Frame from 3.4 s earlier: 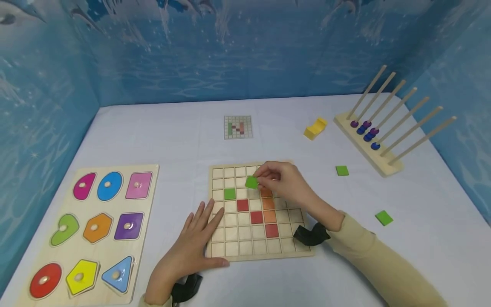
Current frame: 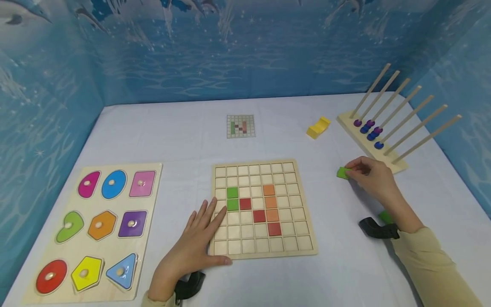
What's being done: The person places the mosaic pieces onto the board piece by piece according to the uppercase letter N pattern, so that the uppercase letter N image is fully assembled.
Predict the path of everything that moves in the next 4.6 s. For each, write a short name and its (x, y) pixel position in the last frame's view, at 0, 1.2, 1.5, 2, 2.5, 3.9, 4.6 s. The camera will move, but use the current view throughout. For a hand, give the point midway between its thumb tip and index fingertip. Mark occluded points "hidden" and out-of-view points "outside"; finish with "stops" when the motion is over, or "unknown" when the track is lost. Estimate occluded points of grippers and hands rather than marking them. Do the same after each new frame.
green square mosaic tile: (343, 173) (234, 211) (233, 216) stops
green square mosaic tile: (386, 217) (386, 217) (386, 217) (386, 217) (386, 217) (366, 212) (266, 205)
right hand: (354, 169) (245, 208) (243, 212) (247, 209) (358, 188) (372, 207) (278, 201)

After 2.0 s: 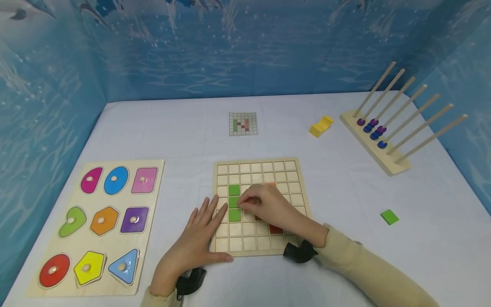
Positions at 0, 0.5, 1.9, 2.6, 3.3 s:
green square mosaic tile: (390, 217) (390, 217) (368, 211) (268, 202) (235, 225)
right hand: (249, 207) (361, 187) (374, 207) (280, 199) (244, 223)

